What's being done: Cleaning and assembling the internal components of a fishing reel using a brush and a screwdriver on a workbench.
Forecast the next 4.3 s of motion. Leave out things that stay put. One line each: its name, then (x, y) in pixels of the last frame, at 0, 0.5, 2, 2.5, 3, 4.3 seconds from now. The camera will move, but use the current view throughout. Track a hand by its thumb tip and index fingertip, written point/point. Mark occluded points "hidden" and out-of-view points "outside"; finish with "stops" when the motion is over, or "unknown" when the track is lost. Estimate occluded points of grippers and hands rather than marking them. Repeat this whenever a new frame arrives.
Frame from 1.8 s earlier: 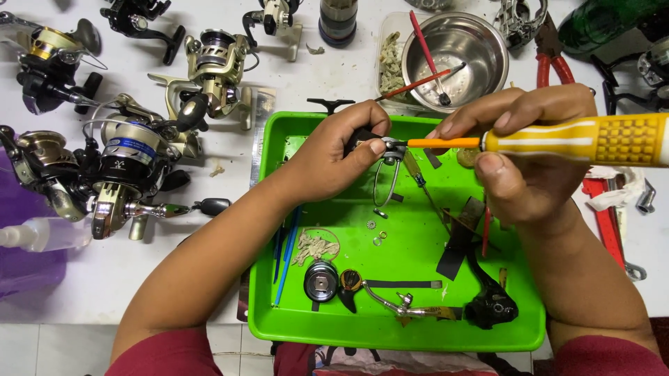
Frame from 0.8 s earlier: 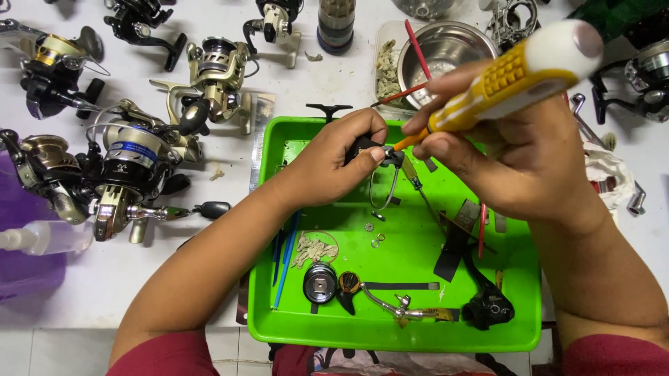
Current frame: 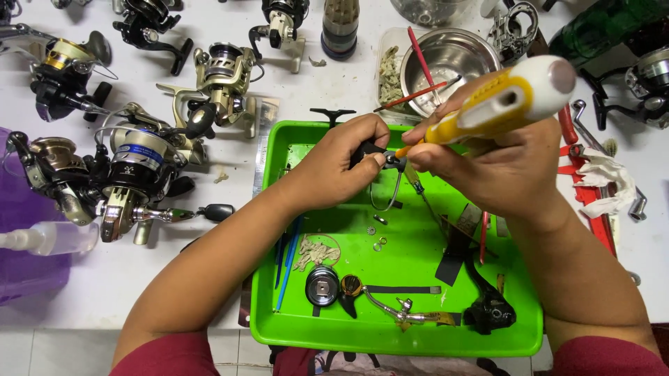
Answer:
yellow and white screwdriver: (476, 113) (487, 147) (464, 165) (473, 156) (468, 173) (470, 164)
black reel rotor with bail wire: (372, 156) (372, 154) (363, 144) stops
left hand: (380, 158)/(376, 152) (378, 156)/(374, 151) (372, 146)/(366, 139) stops
right hand: (413, 153)/(443, 115) (442, 169)/(440, 86) (496, 207)/(529, 170) (472, 175)/(548, 151) (454, 195)/(504, 188) (445, 196)/(498, 186)

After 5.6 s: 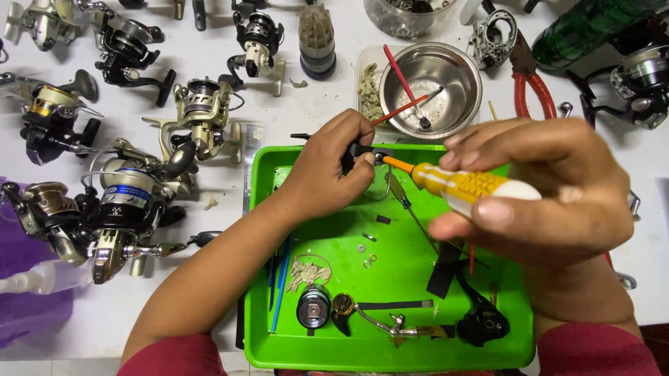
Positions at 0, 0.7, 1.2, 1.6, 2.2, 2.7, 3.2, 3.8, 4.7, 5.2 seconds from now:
yellow and white screwdriver: (452, 184) (456, 180) (454, 180) (450, 173) (488, 161) (428, 161) (432, 174) (421, 179) stops
black reel rotor with bail wire: (358, 156) (354, 156) (354, 152) (354, 152) (360, 148) (343, 139) (346, 141) (343, 144) stops
left hand: (366, 158)/(362, 152) (366, 159)/(361, 152) (363, 158)/(359, 148) (366, 157)/(363, 146) (372, 157)/(371, 126) (340, 118)/(343, 112) (347, 122)/(346, 120) (341, 126)/(342, 124) (338, 128)/(338, 129) (336, 131)/(338, 130)
right hand: (427, 227)/(486, 208) (450, 219)/(497, 212) (429, 214)/(476, 205) (436, 200)/(482, 188) (511, 186)/(509, 163) (456, 166)/(426, 157) (430, 192)/(421, 157) (424, 188)/(402, 169) (418, 189)/(415, 168) (418, 193)/(423, 174)

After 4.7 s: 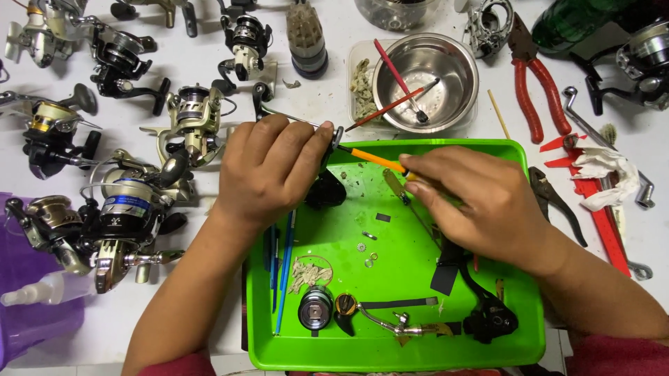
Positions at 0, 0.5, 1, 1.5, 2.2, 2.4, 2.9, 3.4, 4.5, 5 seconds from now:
yellow and white screwdriver: (406, 170) (409, 175) (409, 181) (412, 183) (414, 181) (414, 185) (427, 183) (431, 186) (406, 185) (420, 183)
black reel rotor with bail wire: (328, 147) (329, 148) (324, 148) (327, 152) (328, 151) (331, 151) (326, 155) (326, 157) (340, 168) (328, 160)
left hand: (325, 129)/(325, 129) (323, 132)/(325, 131) (318, 132)/(321, 129) (322, 133)/(324, 133) (324, 135)/(327, 132) (326, 134)/(326, 134) (334, 143)/(324, 126) (349, 153)/(331, 132) (336, 152)/(339, 145) (340, 153)/(328, 131)
right hand: (410, 186)/(405, 165) (410, 191)/(415, 171) (407, 195)/(413, 175) (408, 213)/(406, 173) (408, 197)/(419, 173) (406, 199)/(407, 177) (423, 196)/(407, 167) (425, 200)/(416, 172) (417, 205)/(407, 184) (426, 194)/(402, 171)

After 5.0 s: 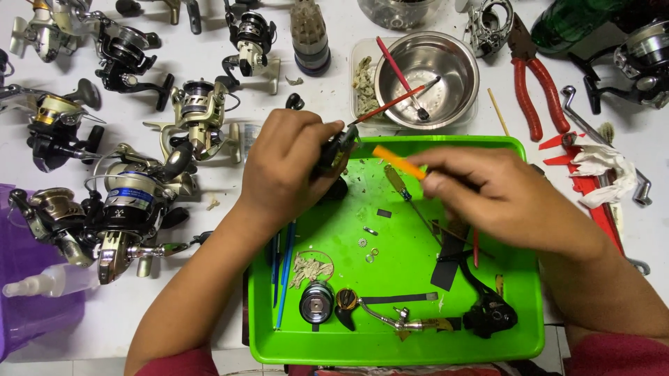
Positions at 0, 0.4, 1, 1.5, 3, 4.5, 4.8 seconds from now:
yellow and white screwdriver: (422, 175) (459, 171) (441, 170) (430, 169) (426, 160) (483, 179) (481, 180)
black reel rotor with bail wire: (332, 153) (364, 152) (359, 151) (361, 163) (365, 174) (363, 181) (366, 184)
left hand: (344, 146)/(333, 124) (392, 163)/(377, 134) (382, 165)/(370, 142) (385, 172)/(368, 155) (392, 185)/(376, 159) (387, 182)/(387, 166) (387, 181)/(386, 167)
right hand: (429, 186)/(405, 164) (407, 191)/(422, 161) (406, 179)/(416, 180) (400, 187)/(400, 167) (407, 180)/(396, 156) (487, 191)/(483, 165) (481, 193)/(483, 166)

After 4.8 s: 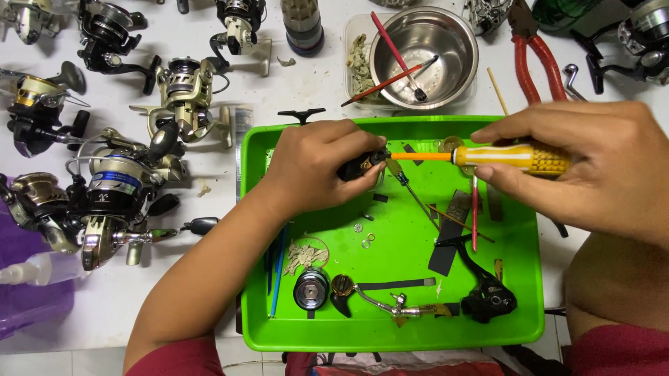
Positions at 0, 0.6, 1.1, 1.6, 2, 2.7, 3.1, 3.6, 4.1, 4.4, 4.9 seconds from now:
yellow and white screwdriver: (479, 157) (470, 155) (472, 152) (471, 156) (470, 150) (464, 153) (464, 154) (472, 153) (473, 153) (465, 149) (472, 147)
left hand: (381, 161)/(380, 147) (376, 156)/(375, 141) (375, 156)/(374, 141) (373, 155)/(372, 141) (373, 155)/(372, 139) (374, 156)/(373, 141) (374, 156)/(374, 143) (374, 155)/(371, 141) (375, 154)/(372, 139) stops
right hand: (478, 170)/(481, 141) (479, 166)/(473, 149) (476, 169)/(470, 140) (472, 184)/(469, 133) (471, 172)/(465, 131) (469, 170)/(469, 148) (468, 169)/(470, 151) (469, 174)/(466, 142) (467, 183)/(471, 131) (465, 164)/(475, 152) (481, 169)/(482, 124)

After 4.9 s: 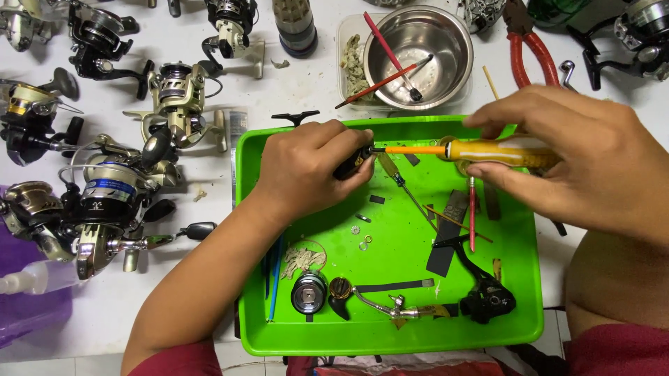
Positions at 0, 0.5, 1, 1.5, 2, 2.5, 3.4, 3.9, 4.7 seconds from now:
yellow and white screwdriver: (466, 150) (463, 156) (486, 141) (495, 160) (445, 221) (421, 228) (429, 226) stops
black reel rotor with bail wire: (353, 162) (353, 164) (359, 177) (350, 201) (341, 225) (336, 228) (310, 213) (312, 236) (312, 236)
crumpled white tissue: hidden hidden hidden hidden (617, 164) (617, 164) (602, 141) (634, 95) (418, 174)
left hand: (368, 153)/(365, 138) (369, 152)/(365, 139) (377, 163)/(370, 160) (356, 195)/(359, 205) (359, 229)/(364, 209) (354, 241)/(356, 208) (320, 229)/(316, 170) (268, 235)/(259, 137) (387, 102)/(393, 99)
right hand: (476, 172)/(476, 126) (481, 155)/(455, 127) (507, 142)/(478, 125) (499, 155)/(479, 130) (435, 220)/(432, 204) (422, 229)/(429, 221) (582, 133)/(618, 105) (652, 70)/(654, 71) (407, 98)/(378, 75)

